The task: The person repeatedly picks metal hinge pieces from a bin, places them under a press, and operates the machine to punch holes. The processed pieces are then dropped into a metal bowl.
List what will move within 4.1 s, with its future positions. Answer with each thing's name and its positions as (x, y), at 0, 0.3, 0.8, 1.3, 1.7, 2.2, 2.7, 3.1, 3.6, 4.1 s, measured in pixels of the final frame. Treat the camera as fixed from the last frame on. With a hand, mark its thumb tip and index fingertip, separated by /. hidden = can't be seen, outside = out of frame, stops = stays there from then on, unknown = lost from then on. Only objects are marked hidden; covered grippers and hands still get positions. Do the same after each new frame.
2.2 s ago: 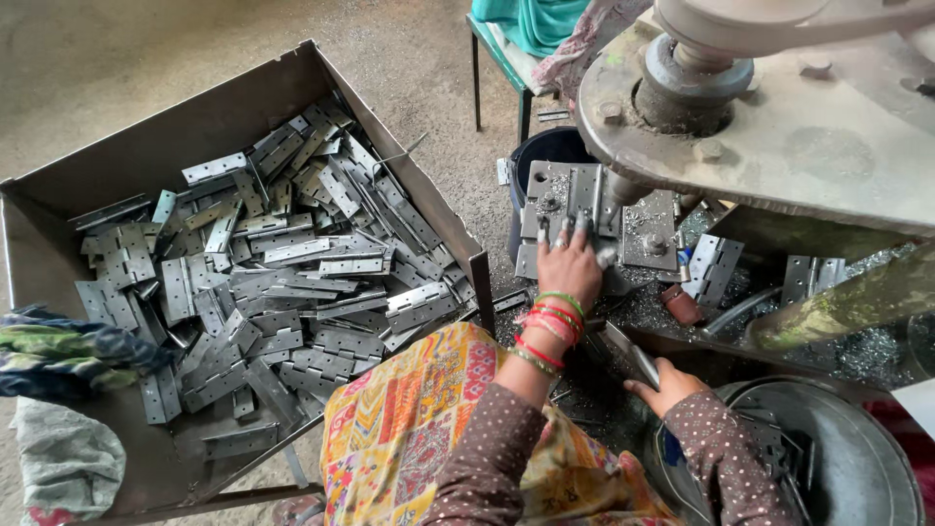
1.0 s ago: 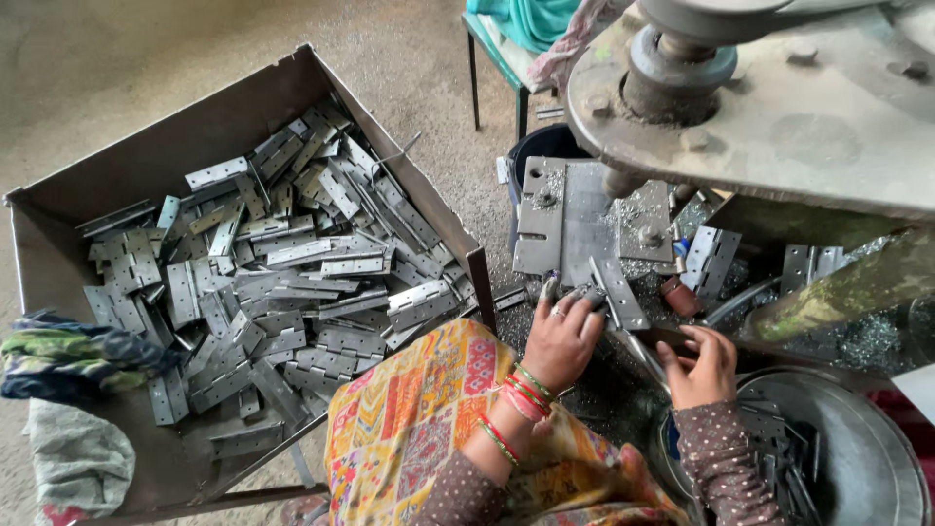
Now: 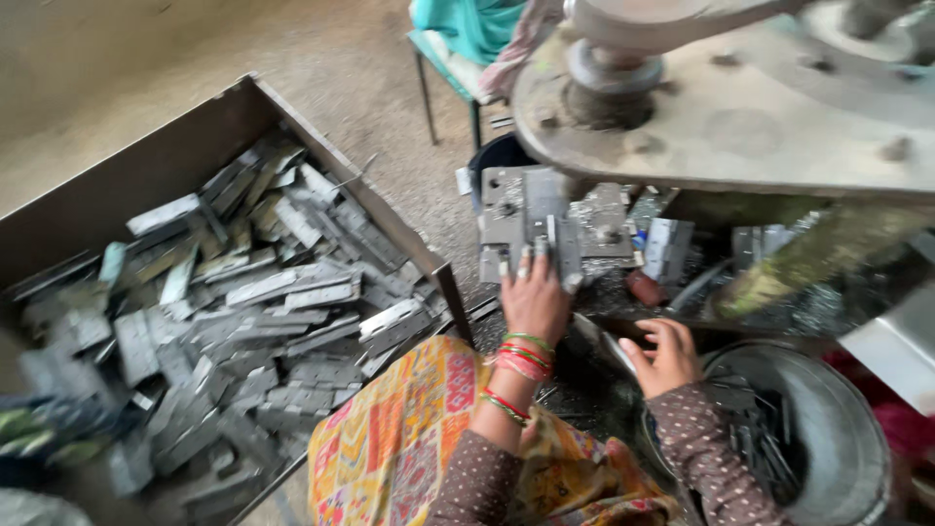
steel butt hinge: (551, 241) (552, 228) (540, 255) (556, 222) (555, 221) (540, 218) (554, 217) (539, 207) (562, 202) (554, 197)
metal press lever handle: (617, 351) (601, 336) (572, 352) (607, 355) (603, 360) (601, 349) (592, 340) (590, 346) (609, 342) (603, 351)
left hand: (560, 289)/(548, 263) (551, 286)/(547, 263) (541, 278)/(521, 257) (561, 263)/(550, 253) (558, 259)/(548, 247) (556, 261)/(551, 256) (553, 259)/(550, 248) (554, 256)/(547, 253) (562, 254)/(555, 249) (560, 250)/(552, 247)
right hand: (624, 344)/(641, 326) (612, 361)/(636, 340) (576, 395)/(591, 375) (608, 388)/(629, 367) (608, 385)/(626, 374) (609, 387)/(631, 373) (595, 381)/(619, 371) (597, 379)/(615, 368) (613, 371)/(637, 358) (608, 379)/(631, 361)

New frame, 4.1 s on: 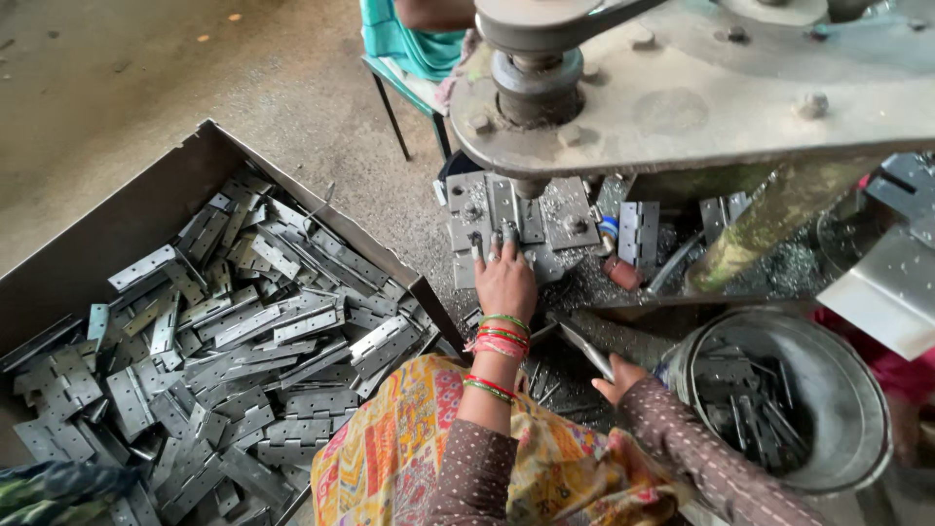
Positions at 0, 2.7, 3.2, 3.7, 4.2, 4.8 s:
steel butt hinge: (514, 209) hidden hidden hidden (494, 202) (494, 202)
steel butt hinge: hidden hidden hidden hidden (501, 292) (512, 261)
metal press lever handle: (587, 351) hidden hidden (585, 321) (585, 346) (592, 354)
left hand: (526, 258)/(520, 257) (270, 477)/(269, 468) (277, 470)/(260, 458) (264, 454)/(252, 442) (524, 338)/(521, 311) (519, 304)/(511, 293)

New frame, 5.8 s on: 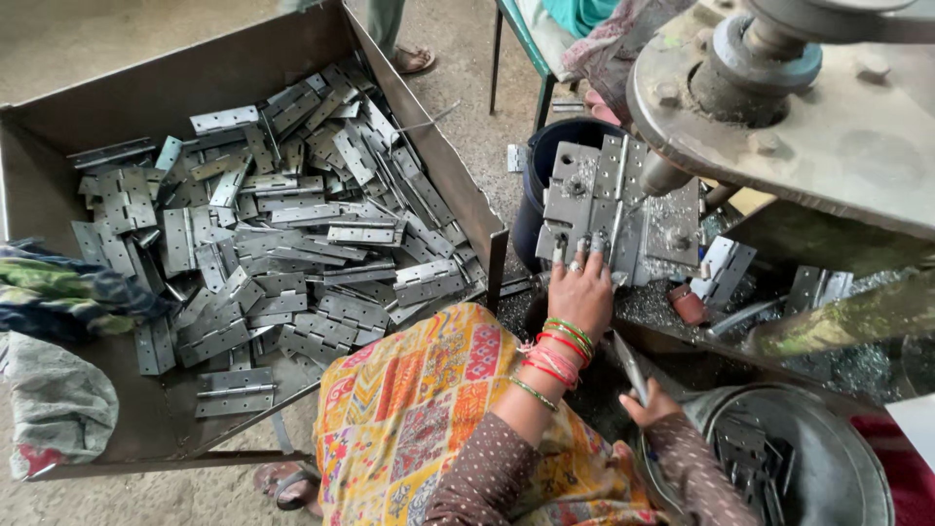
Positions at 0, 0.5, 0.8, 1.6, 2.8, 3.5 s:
steel butt hinge: (614, 235) (617, 211) (620, 196) (621, 182) (584, 241) (622, 238)
metal press lever handle: (631, 368) (629, 363) (641, 344) (625, 373) (649, 354) (643, 345)
left hand: (605, 280)/(600, 268) (606, 266)/(602, 259) (613, 252)/(608, 246) (605, 233)/(604, 227) (636, 268)/(632, 254) (627, 274)/(611, 254)
right hand: (622, 392)/(641, 384) (621, 390)/(638, 388) (635, 382)/(660, 378) (623, 395)/(644, 396) (670, 355)/(688, 348) (662, 364)/(679, 353)

